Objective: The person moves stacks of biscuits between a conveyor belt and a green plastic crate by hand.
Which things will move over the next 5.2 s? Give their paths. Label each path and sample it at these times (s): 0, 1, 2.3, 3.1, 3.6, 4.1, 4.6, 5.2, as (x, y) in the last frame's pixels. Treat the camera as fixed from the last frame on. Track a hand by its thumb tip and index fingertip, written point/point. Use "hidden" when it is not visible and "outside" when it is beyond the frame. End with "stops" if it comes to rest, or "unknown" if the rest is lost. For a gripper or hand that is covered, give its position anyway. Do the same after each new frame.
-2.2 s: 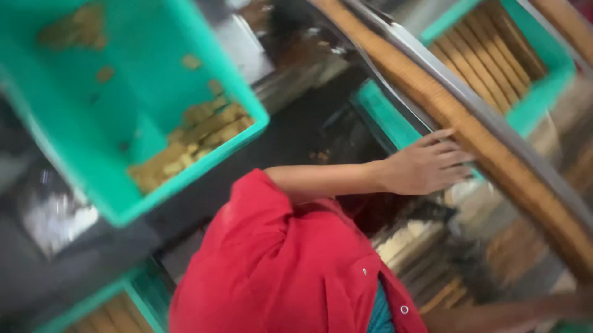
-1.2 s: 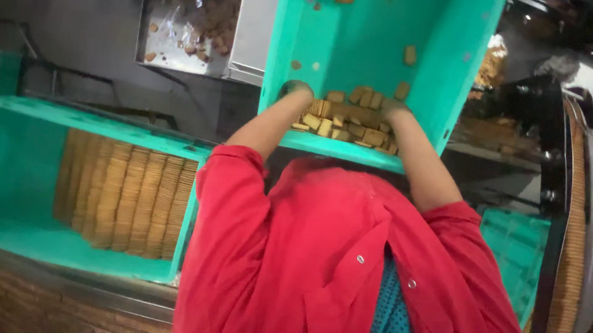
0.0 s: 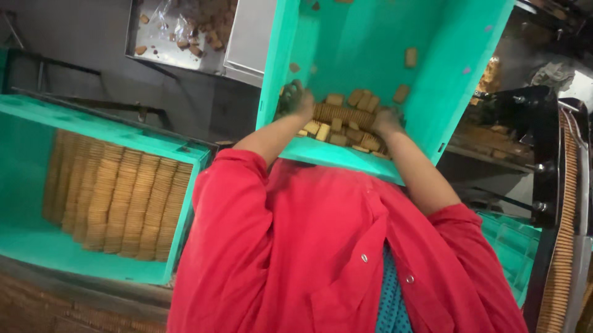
stack of biscuits: (343, 115) (347, 110) (447, 77) outside outside outside outside outside
left hand: (308, 100)/(305, 91) (316, 111)/(317, 94) (386, 77)/(409, 33) outside outside outside outside outside
right hand: (363, 124)/(374, 111) (371, 115)/(380, 95) (483, 121)/(538, 90) outside outside outside outside outside

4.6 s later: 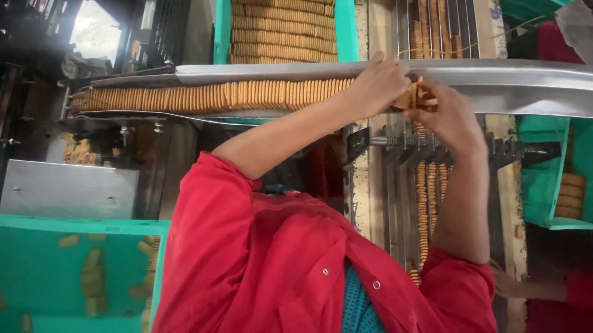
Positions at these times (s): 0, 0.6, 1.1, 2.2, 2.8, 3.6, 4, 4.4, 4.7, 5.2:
stack of biscuits: (324, 93) (292, 94) (268, 93) (220, 96) (231, 90) hidden hidden hidden hidden hidden
stack of biscuits: hidden hidden hidden hidden hidden (396, 314) (390, 295) (392, 295) (422, 290) (489, 105)
left hand: (394, 90)/(391, 91) (366, 79)/(374, 73) (332, 71)/(351, 54) outside (342, 208)/(350, 196) (397, 270)/(405, 254) (392, 255)/(407, 253) (394, 270)/(405, 263) (421, 269)/(432, 258) (442, 110)/(438, 83)
right hand: (404, 112)/(416, 87) (383, 102)/(388, 79) (367, 100)/(373, 78) (289, 89)/(320, 64) (356, 218)/(359, 211) outside outside outside outside (564, 148)/(586, 136)

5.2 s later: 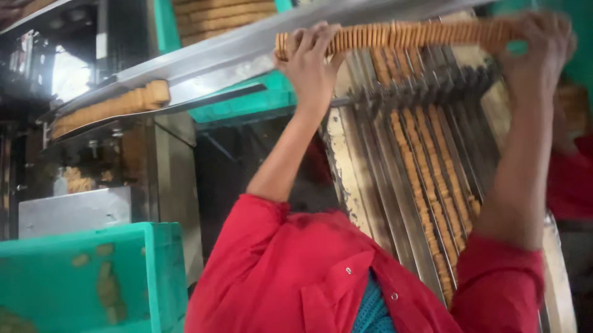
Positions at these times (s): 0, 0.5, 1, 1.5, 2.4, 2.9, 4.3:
stack of biscuits: (412, 35) (310, 37) (235, 63) (179, 82) stops
stack of biscuits: hidden hidden hidden hidden outside (422, 307) (330, 19)
left hand: (352, 50)/(337, 24) (254, 61)/(225, 38) (186, 70)/(146, 51) (382, 205)/(395, 184) (412, 279)/(430, 268) (406, 277)/(418, 271) (276, 45)/(248, 17)
right hand: (498, 54)/(512, 34) (389, 24)/(393, 0) (292, 49)/(296, 29) (369, 229)/(378, 222) outside outside outside

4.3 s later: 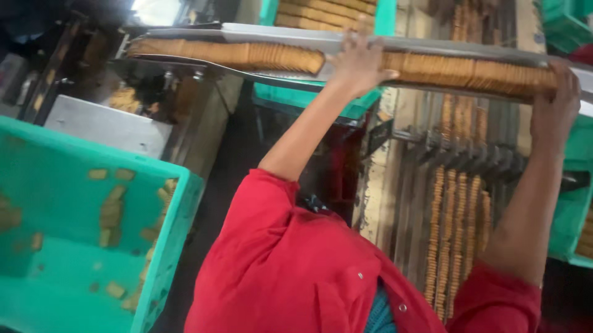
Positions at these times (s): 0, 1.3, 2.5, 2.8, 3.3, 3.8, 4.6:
stack of biscuits: (454, 72) hidden hidden hidden hidden (282, 47) hidden
stack of biscuits: hidden outside outside outside (473, 291) (510, 65) (330, 46)
left hand: (394, 74)/(378, 36) outside (395, 305)/(410, 303) (385, 309)/(400, 304) (442, 258)/(457, 248) (458, 79)/(450, 30) (434, 140)/(445, 123)
right hand: (545, 90)/(551, 74) outside outside outside outside (579, 103)/(591, 86) (433, 172)/(436, 166)

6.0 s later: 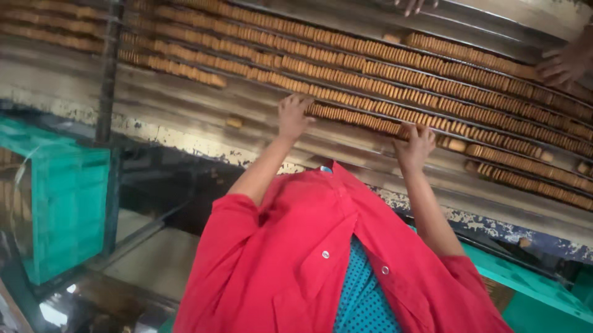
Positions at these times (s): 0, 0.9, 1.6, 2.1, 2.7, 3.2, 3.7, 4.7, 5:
stack of biscuits: (356, 118) (156, 92) outside (11, 272) stops
stack of biscuits: hidden hidden hidden hidden hidden hidden outside (235, 315) (233, 314)
left hand: (311, 117)/(311, 98) (139, 119)/(101, 106) outside outside outside outside outside (269, 317)/(273, 319) (268, 330)/outside
right hand: (395, 138)/(407, 125) (291, 22)/(282, 3) outside (175, 105)/(170, 106) (84, 52)/(87, 45) unknown

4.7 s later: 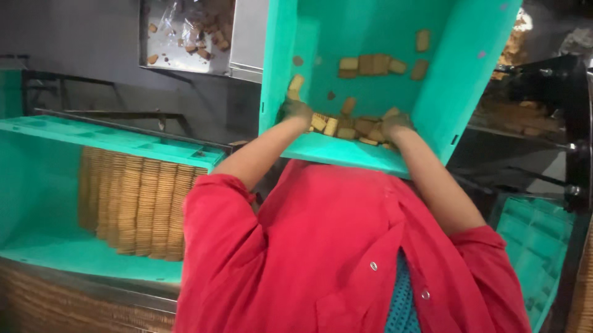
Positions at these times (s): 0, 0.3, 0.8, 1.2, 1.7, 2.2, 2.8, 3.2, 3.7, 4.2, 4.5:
stack of biscuits: (346, 127) (349, 123) (349, 123) (350, 125) (350, 123) (356, 98) (536, 110) outside outside outside outside
left hand: (306, 126)/(302, 116) (305, 106)/(295, 98) (309, 115)/(304, 108) (311, 112)/(308, 105) (311, 108)/(308, 104) (314, 94)/(315, 80) (443, 68)/(464, 36) outside outside outside outside
right hand: (376, 124)/(389, 119) (375, 121)/(390, 115) (374, 127)/(383, 121) (374, 134)/(382, 122) (371, 134)/(377, 120) (386, 116)/(395, 100) (549, 171)/outside outside outside unknown

